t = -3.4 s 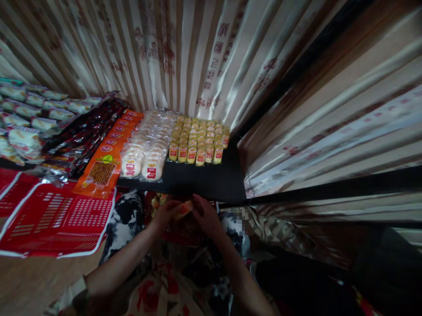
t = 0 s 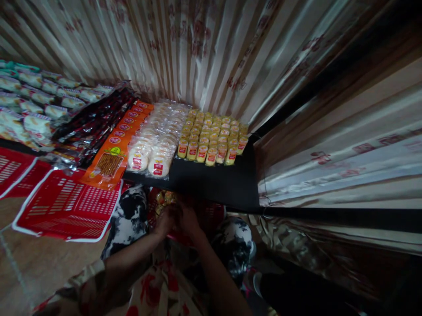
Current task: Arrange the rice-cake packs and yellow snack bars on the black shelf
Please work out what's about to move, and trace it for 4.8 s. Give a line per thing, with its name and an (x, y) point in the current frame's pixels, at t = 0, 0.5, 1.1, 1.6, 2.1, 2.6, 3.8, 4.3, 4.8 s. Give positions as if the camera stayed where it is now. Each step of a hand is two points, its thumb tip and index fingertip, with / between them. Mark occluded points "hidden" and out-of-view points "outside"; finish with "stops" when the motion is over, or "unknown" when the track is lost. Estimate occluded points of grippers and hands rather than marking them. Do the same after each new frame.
yellow snack bar with red label: hidden hidden hidden (182, 207) (195, 199) (210, 190) (247, 148) (241, 149) (241, 151)
right hand: (180, 209)/(175, 202) (183, 202)/(180, 202) (184, 207)/(182, 193) (186, 220)/(185, 206) unknown

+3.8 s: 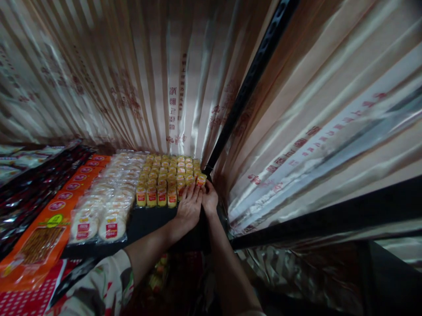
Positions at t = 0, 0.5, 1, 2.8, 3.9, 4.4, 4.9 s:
yellow snack bar with red label: hidden hidden hidden (138, 281) (163, 265) (173, 258) (182, 243)
left hand: (197, 206)/(203, 191) (193, 203)/(200, 191) (192, 223)/(200, 206) (129, 280)/(133, 269) (152, 262)/(158, 254) (159, 260)/(159, 261) (174, 259)/(176, 265)
right hand: (203, 186)/(203, 179) (198, 187)/(198, 180) (201, 194)/(206, 185) (151, 288)/(150, 270) (172, 272)/(165, 271) (185, 253)/(179, 261) (186, 250)/(185, 240)

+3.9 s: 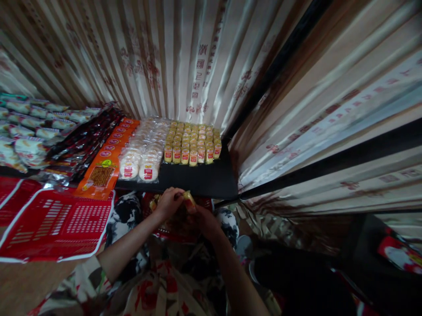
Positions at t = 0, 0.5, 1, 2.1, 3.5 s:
yellow snack bar with red label: (189, 201) (197, 197) (204, 188) (235, 140) (225, 137)
left hand: (181, 198)/(185, 194) (186, 197)/(186, 198) (198, 197)/(199, 202) (226, 152)/(231, 148) (219, 151)/(223, 147)
right hand: (196, 205)/(190, 205) (208, 193)/(202, 199) (208, 191)/(206, 187) (239, 145)/(242, 139) (229, 143)/(229, 137)

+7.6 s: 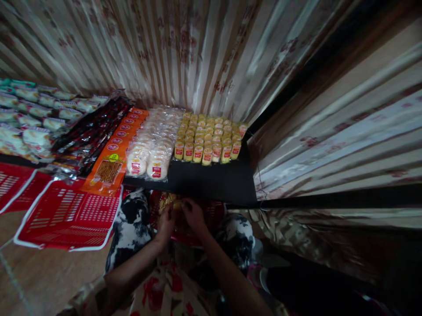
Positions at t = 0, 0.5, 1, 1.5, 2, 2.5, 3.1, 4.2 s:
yellow snack bar with red label: (177, 205) (195, 201) (228, 180) (255, 161) (255, 141) (248, 136) (246, 136) (243, 134)
left hand: (173, 212)/(173, 204) (190, 210)/(188, 201) (218, 185)/(221, 182) (245, 164)/(248, 162) (250, 152)/(251, 151) (245, 152)/(244, 148) (245, 153)/(246, 149) (206, 220)/(214, 218)
right hand: (183, 205)/(181, 201) (202, 207)/(202, 201) (225, 191)/(231, 180) (249, 168)/(258, 162) (253, 149)/(262, 142) (246, 143)/(248, 138) (246, 144)/(242, 141) (217, 195)/(214, 188)

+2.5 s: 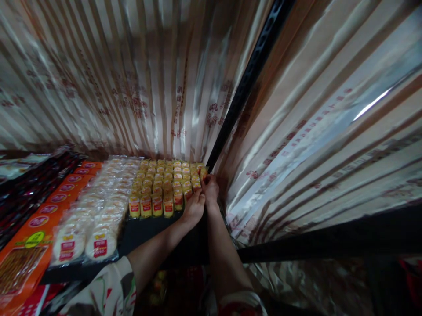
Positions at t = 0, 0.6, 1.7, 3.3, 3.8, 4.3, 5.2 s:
yellow snack bar with red label: hidden hidden hidden hidden (154, 293) (176, 248) (211, 195)
left hand: (202, 194)/(202, 189) (202, 196)/(204, 190) (165, 314)/(178, 303) (134, 281)/(136, 273) (137, 301)/(142, 284) (169, 271)/(166, 262) (202, 215)/(204, 204)
right hand: (204, 182)/(205, 177) (205, 183)/(201, 180) (179, 260)/(177, 248) (153, 296)/(151, 276) (169, 303)/(156, 276) (182, 260)/(188, 248) (209, 204)/(217, 197)

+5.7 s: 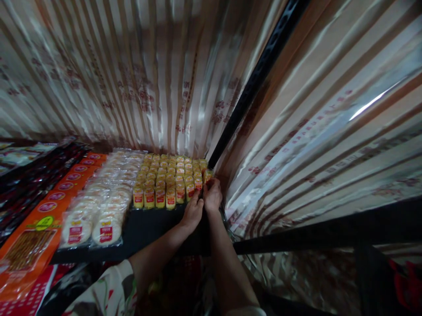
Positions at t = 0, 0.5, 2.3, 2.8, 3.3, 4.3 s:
yellow snack bar with red label: hidden hidden hidden hidden (131, 282) (156, 273)
right hand: (206, 185)/(209, 180) (206, 184)/(203, 179) (142, 277)/(136, 276) unknown

